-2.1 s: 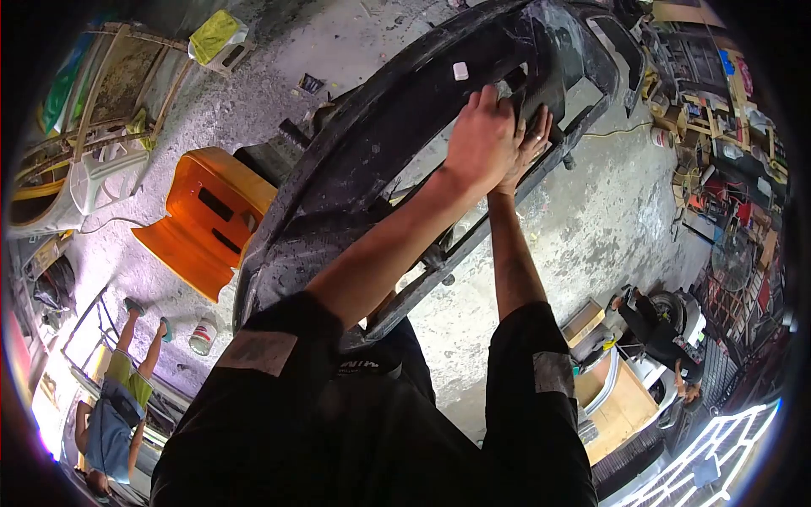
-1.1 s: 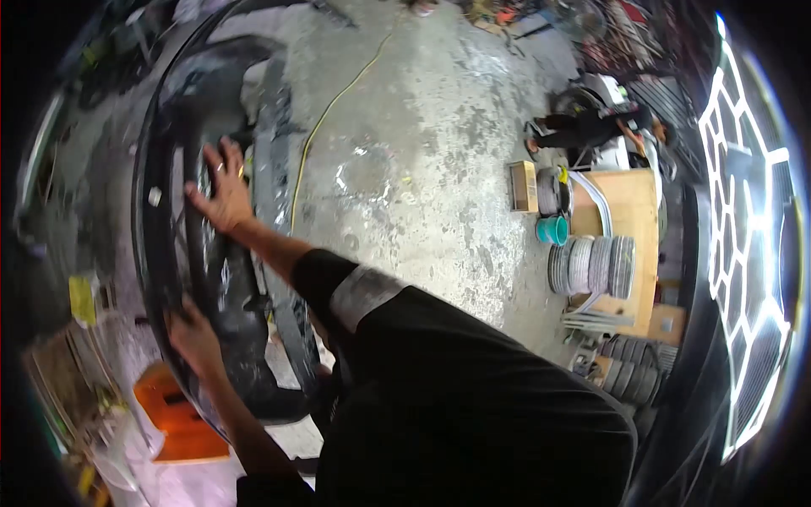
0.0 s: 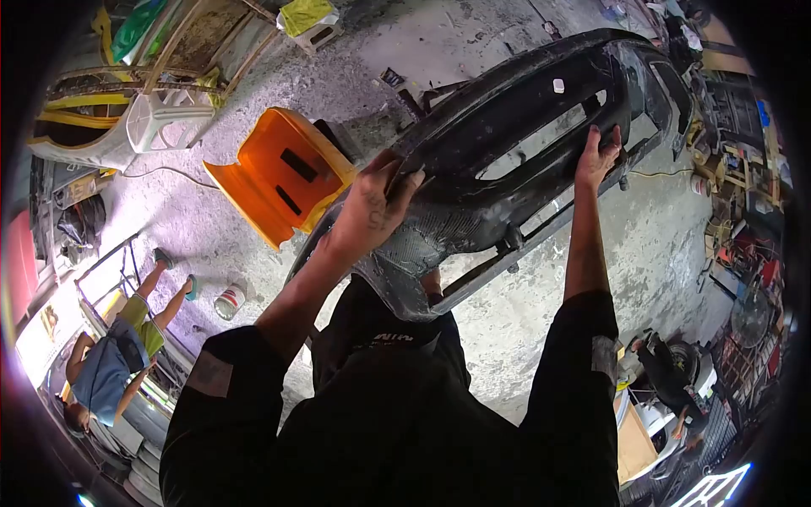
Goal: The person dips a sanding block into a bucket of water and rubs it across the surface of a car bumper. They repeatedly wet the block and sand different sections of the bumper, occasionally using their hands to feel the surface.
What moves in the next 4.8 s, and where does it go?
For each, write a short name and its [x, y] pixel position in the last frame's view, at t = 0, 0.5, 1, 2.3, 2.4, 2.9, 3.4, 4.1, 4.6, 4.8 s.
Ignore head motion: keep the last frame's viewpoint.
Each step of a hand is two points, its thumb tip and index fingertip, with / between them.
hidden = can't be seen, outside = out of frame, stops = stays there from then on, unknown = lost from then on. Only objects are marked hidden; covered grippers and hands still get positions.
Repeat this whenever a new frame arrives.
dark sandpaper sheet: [398, 175] [495, 174] [364, 115] [388, 146] [453, 172] [417, 184] [442, 161] [485, 137] [458, 155] [530, 109]
left hand: [426, 182]/[422, 175] [499, 177]/[498, 172] [382, 121]/[379, 124] [401, 152]/[402, 137] [443, 178]/[453, 164] [426, 191]/[428, 180] [450, 171]/[456, 141] [493, 140]/[493, 122] [473, 160]/[474, 138] [531, 118]/[528, 101]
right hand: [592, 123]/[616, 128] [573, 117]/[618, 130] [574, 119]/[617, 130] [594, 112]/[619, 127] [585, 109]/[618, 127] stops

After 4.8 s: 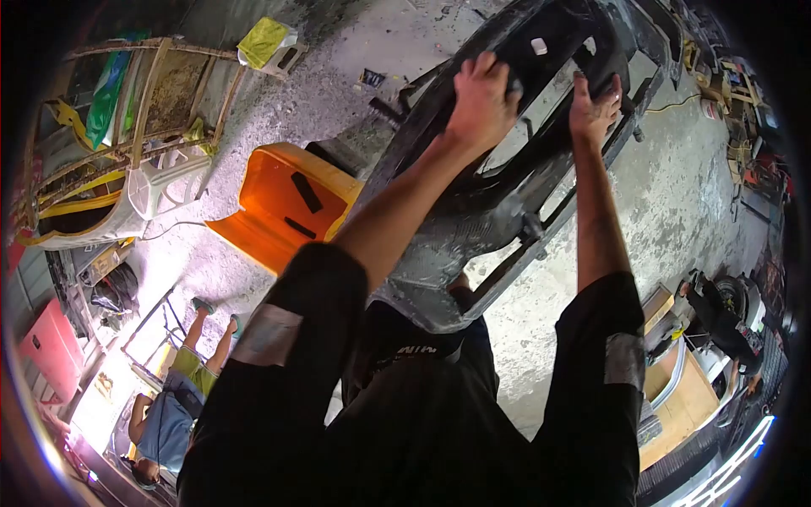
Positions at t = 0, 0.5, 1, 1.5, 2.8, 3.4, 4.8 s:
dark sandpaper sheet: [511, 84] [520, 72] [507, 79] [486, 102] [417, 176] [390, 189] [405, 244]
left hand: [515, 94]/[505, 75] [522, 81]/[515, 68] [513, 94]/[507, 76] [496, 115]/[492, 94] [428, 184]/[434, 161] [409, 193]/[398, 170] [423, 235]/[396, 225]

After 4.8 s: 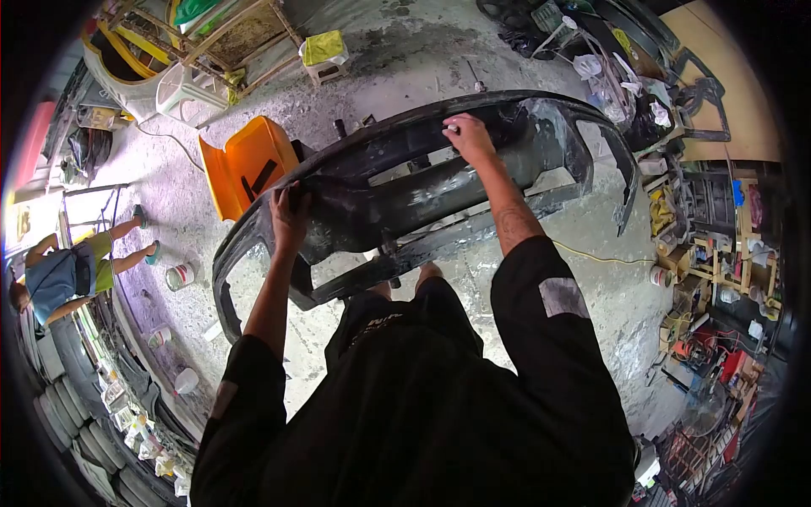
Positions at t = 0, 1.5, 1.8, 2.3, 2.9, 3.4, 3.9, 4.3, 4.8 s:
dark sandpaper sheet: [295, 195] [284, 313] [273, 311] [239, 325] [241, 293] [276, 251] [311, 164] [296, 169] [303, 185]
small white soap-like piece: [452, 128] [483, 115] [375, 195] [254, 226] stops
dark sanding block: hidden hidden hidden hidden [229, 292] [253, 259] [244, 174] [280, 182] hidden
left hand: [308, 196]/[298, 182] [292, 306]/[286, 304] [280, 305]/[272, 303] [245, 325]/[240, 318] [228, 293]/[238, 284] [267, 268]/[272, 246] [251, 165]/[252, 173] [265, 167]/[262, 175] [281, 170]/[284, 171]
right hand: [443, 131]/[444, 122] [481, 113]/[480, 108] [372, 199]/[368, 187] [245, 235]/[244, 227] [256, 284]/[252, 268] [301, 246]/[309, 244] [313, 176]/[321, 177] [291, 186]/[298, 186] [297, 200]/[306, 200]

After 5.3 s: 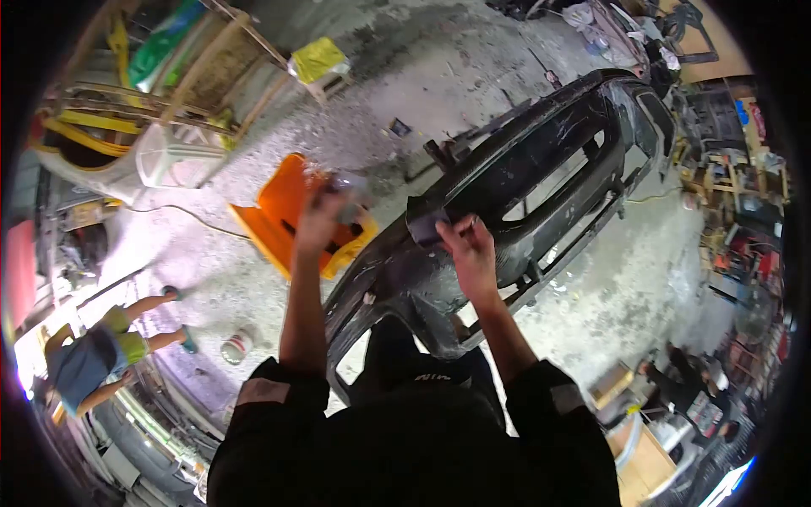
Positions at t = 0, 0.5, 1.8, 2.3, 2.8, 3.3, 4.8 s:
dark sandpaper sheet: [428, 222] [495, 274] [561, 358] [560, 354] [566, 342] [565, 351] [553, 362]
small gray sanding block: [347, 188] [451, 249] [548, 351] [554, 344] [553, 336] hidden hidden
left hand: [351, 200]/[349, 185] [471, 245]/[453, 215] [555, 361]/[559, 329] [562, 351]/[563, 319] [560, 336]/[558, 297] [573, 347]/[576, 317] [563, 355]/[559, 335]
right hand: [443, 231]/[453, 236] [513, 276]/[526, 278] [571, 350]/[571, 334] [574, 335]/[572, 330] [594, 327]/[584, 325] [592, 329]/[583, 323] [579, 343]/[578, 337]

